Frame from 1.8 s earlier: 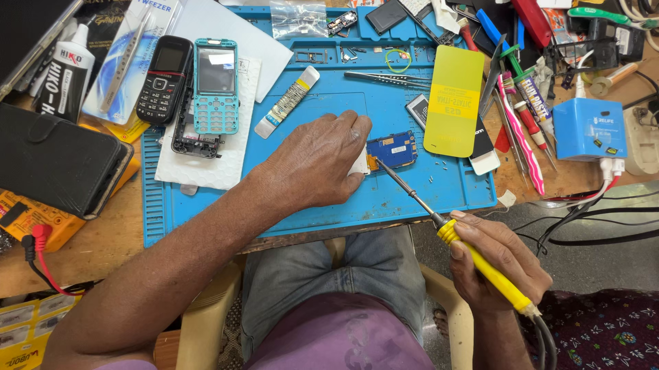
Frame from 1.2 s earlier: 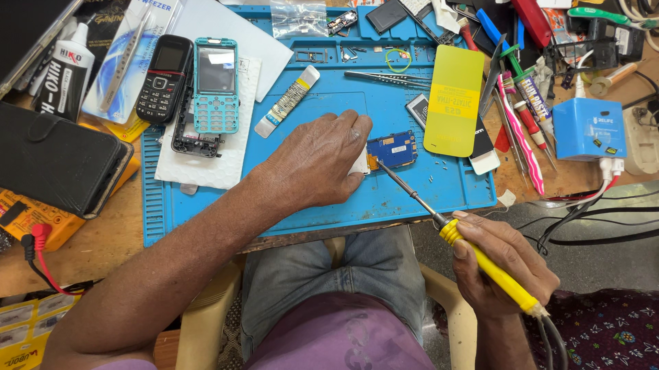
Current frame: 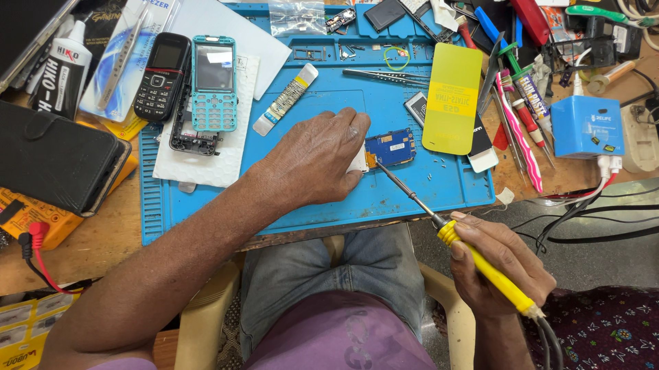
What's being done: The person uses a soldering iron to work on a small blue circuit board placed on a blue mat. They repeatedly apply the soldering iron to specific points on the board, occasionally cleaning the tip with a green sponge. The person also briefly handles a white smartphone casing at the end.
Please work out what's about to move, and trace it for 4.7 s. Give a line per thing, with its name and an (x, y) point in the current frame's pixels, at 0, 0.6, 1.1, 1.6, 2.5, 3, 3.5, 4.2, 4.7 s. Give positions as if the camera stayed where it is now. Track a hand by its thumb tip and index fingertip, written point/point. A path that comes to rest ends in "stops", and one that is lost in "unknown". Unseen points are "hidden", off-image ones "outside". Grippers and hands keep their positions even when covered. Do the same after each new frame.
yellow-handled soldering iron: (450, 232) (453, 234) (474, 239) (493, 233) (525, 77) (465, 102) (440, 112) (442, 109) (454, 95)
blue circuit board with attached white display: (373, 152) (373, 152) (374, 153) (372, 139) (347, 62) (352, 65) (350, 70) stops
left hand: (350, 173)/(351, 137) (351, 173)/(352, 136) (360, 169)/(353, 139) (359, 141)/(355, 132) (337, 70)/(330, 63) (348, 71)/(341, 62) (341, 77)/(337, 63) stops
right hand: (457, 238)/(465, 224) (460, 236)/(467, 225) (489, 250)/(492, 230) (494, 245)/(506, 225) (549, 72)/(536, 61) (479, 99)/(473, 88) (449, 113)/(443, 102) (452, 106)/(443, 96) (462, 94)/(455, 84)

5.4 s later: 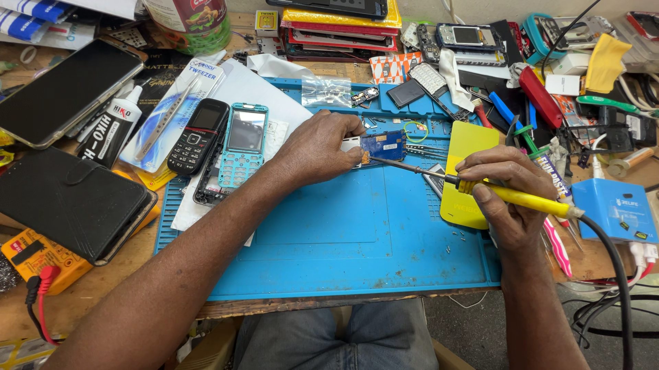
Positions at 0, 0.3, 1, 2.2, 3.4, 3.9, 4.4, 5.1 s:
yellow-handled soldering iron: (466, 185) (465, 186) (463, 187) outside (598, 329) (637, 356) outside outside
blue circuit board with attached white display: (367, 149) (367, 149) (366, 149) (368, 166) (377, 222) stops
flux paste syringe with green plunger: (546, 165) (546, 165) (546, 165) (546, 165) (546, 165) (546, 165) (546, 165) (541, 195)
left hand: (358, 152)/(357, 142) (357, 152)/(357, 139) (357, 154)/(357, 140) (357, 168)/(349, 158) (353, 169)/(359, 162) (192, 53)/(189, 41) (314, 124)/(329, 106) (525, 179)/(533, 182)
right hand: (474, 186)/(468, 178) (473, 186)/(466, 177) (472, 188)/(465, 176) outside (610, 346)/(595, 328) unknown

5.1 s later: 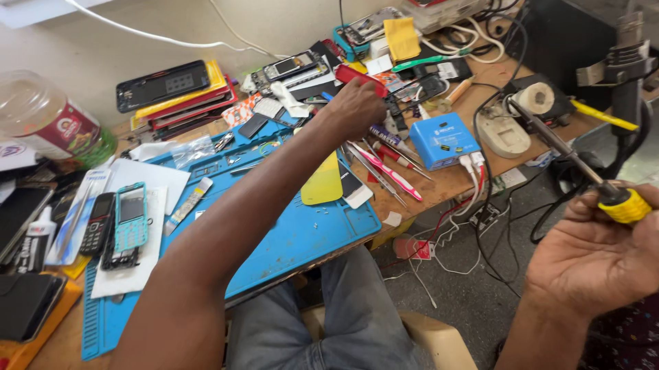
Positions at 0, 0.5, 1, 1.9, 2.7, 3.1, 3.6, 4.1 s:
yellow-handled soldering iron: (624, 206) (598, 196) (573, 187) (373, 162) (380, 167) stops
flux paste syringe with green plunger: (381, 133) (264, 101) (237, 130) (190, 182) (196, 185) (197, 185) (199, 185) (203, 188)
left hand: (362, 126)/(369, 126) (234, 141)/(212, 106) outside/(79, 160) (141, 169)/(193, 202) (153, 167)/(204, 197) (153, 166)/(204, 196) (154, 166)/(204, 197) (159, 172)/(209, 201)

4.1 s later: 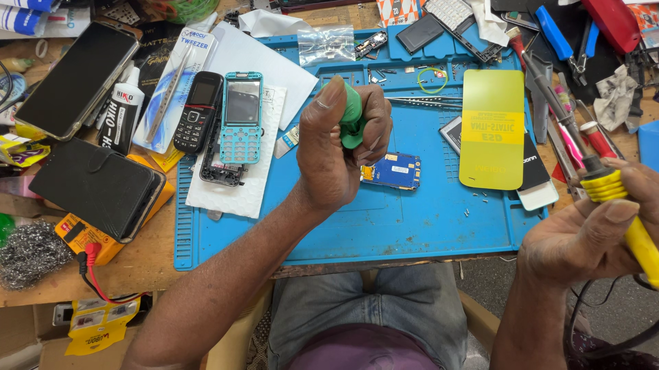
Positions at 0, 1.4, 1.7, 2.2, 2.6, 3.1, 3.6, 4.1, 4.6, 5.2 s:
yellow-handled soldering iron: (603, 185) outside (658, 274) (623, 237) (486, 225) (462, 223) (458, 220) stops
blue circuit board with attached white display: (371, 169) (371, 169) (371, 169) (378, 156) (369, 147) stops
flux paste syringe with green plunger: (351, 123) (606, 87) stops
left hand: (324, 88)/(357, 147) (355, 184)/(371, 107) (352, 182)/(363, 118) (367, 174)/(380, 123) (361, 168)/(374, 113) (357, 164)/(369, 113) stops
right hand: (629, 209)/(623, 183) outside outside outside/(630, 229) (498, 233)/(498, 214) (467, 231)/(467, 216) (465, 224)/(464, 212) (465, 222)/(462, 208) stops

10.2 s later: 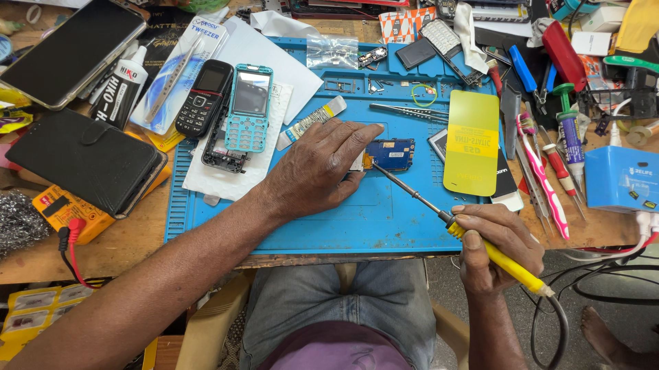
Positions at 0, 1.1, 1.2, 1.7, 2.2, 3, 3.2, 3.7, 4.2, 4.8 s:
yellow-handled soldering iron: (458, 227) (457, 231) (457, 231) (458, 230) (462, 232) (595, 322) (612, 337) (599, 297) (482, 215) (463, 216)
blue circuit board with attached white display: (370, 155) (370, 155) (370, 155) (370, 155) (370, 155) (368, 173) (378, 169) (371, 162) (385, 121) (384, 123)
left hand: (358, 174)/(378, 128) (359, 176)/(379, 128) (358, 176)/(378, 129) (358, 175)/(376, 129) (359, 177)/(378, 131) (357, 186)/(368, 139) (366, 184)/(378, 138) (370, 157)/(370, 150) (377, 122)/(374, 117) (376, 126)/(374, 123)
right hand: (471, 229)/(467, 215) (470, 234)/(466, 220) (471, 235)/(466, 221) (471, 233)/(466, 221) (480, 237)/(474, 224) (628, 339)/(613, 327) (626, 346)/(614, 333) (625, 321)/(602, 301) (489, 217)/(499, 201) (463, 217)/(472, 201)

